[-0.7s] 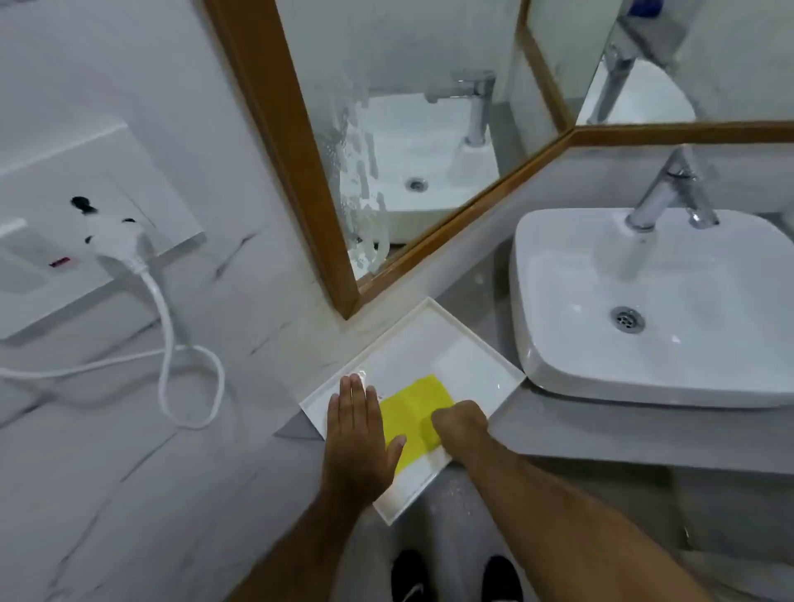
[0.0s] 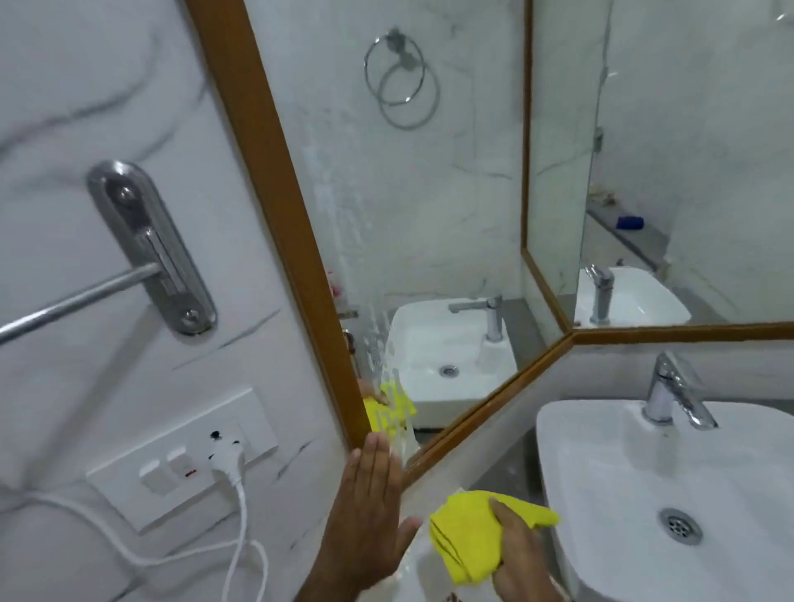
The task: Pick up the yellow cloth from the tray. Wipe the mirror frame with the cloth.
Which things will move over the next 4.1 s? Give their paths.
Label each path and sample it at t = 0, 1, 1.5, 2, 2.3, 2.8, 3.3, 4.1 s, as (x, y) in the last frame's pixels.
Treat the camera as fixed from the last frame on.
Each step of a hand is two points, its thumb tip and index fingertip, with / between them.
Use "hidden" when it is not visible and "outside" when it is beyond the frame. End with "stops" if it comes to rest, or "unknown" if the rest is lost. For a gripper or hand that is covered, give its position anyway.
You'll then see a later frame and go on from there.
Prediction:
yellow cloth: (478, 534) outside outside (349, 55) (364, 173) (382, 290) (367, 268) (427, 452)
left hand: (419, 518)/(389, 455) outside outside (217, 9)/outside (259, 101)/outside (311, 242)/(229, 32) (320, 326)/(261, 161) (349, 403)/(311, 284)
right hand: (506, 457)/(445, 501) outside outside (314, 116)/(283, 43) (339, 216)/(308, 174) (399, 279)/(383, 263) (385, 303)/(348, 254) (419, 480)/(396, 483)

